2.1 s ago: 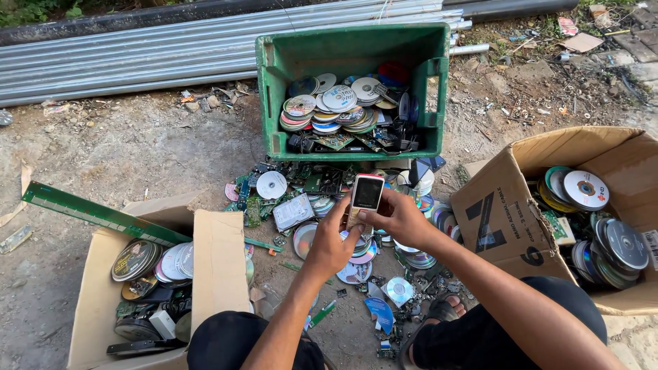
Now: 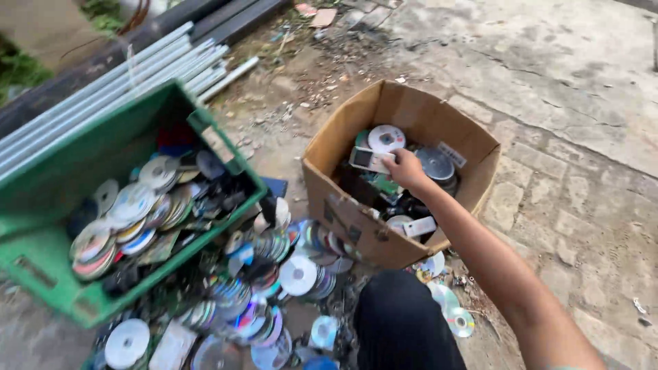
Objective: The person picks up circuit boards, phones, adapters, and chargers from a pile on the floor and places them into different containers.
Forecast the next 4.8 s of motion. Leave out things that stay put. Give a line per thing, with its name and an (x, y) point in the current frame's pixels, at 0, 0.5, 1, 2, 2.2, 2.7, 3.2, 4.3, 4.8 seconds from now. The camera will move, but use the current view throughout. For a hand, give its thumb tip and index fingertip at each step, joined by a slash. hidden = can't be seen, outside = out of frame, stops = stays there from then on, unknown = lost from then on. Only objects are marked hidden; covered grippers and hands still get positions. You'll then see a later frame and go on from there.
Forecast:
small white mobile phone: (372, 160) (405, 202) (402, 205) hidden hidden hidden hidden hidden hidden
black power adapter with cord: (257, 272) (257, 272) (257, 272) (257, 272) (267, 297) (168, 354) outside outside (160, 368)
right hand: (378, 162)/(381, 163) (402, 196)/(404, 192) (356, 160)/(358, 157) (262, 282)/(254, 265) (260, 301)/(266, 284) outside/(182, 364) outside outside outside

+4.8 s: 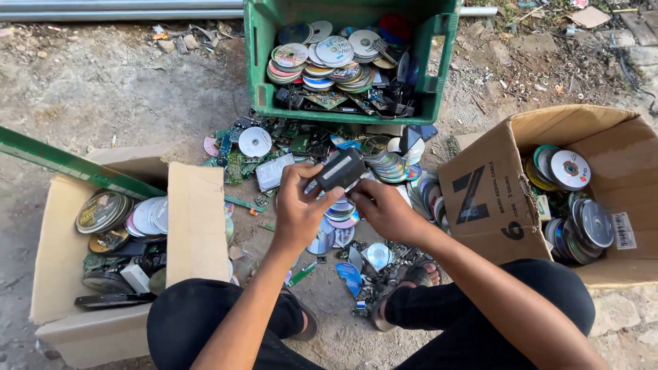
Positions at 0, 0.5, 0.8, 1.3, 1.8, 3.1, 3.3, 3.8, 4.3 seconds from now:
black power adapter with cord: (340, 171) (375, 231) (333, 172) (350, 206) (337, 173) (348, 200) (344, 189) (348, 186) (336, 203)
left hand: (342, 191)/(321, 173) (362, 244)/(365, 218) (335, 194)/(316, 176) (347, 214)/(345, 191) (331, 197)/(327, 179) (342, 220)/(337, 187) (339, 211)/(337, 176) (346, 223)/(337, 168) (338, 197)/(320, 191)
right hand: (354, 195)/(353, 202) (379, 179)/(380, 174) (354, 193)/(351, 203) (378, 216)/(380, 209) (359, 178)/(352, 179) (344, 215)/(356, 147) (351, 209)/(353, 175) (352, 202)/(367, 173) (343, 209)/(346, 187)

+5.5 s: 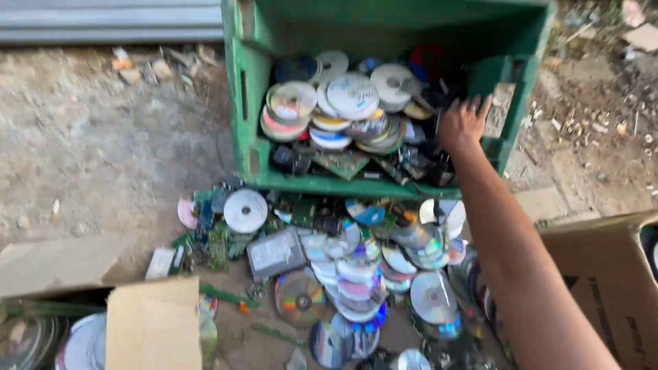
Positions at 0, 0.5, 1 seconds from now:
right hand: (452, 119)/(454, 108) (327, 265)/(324, 254) (285, 262)/(301, 259)

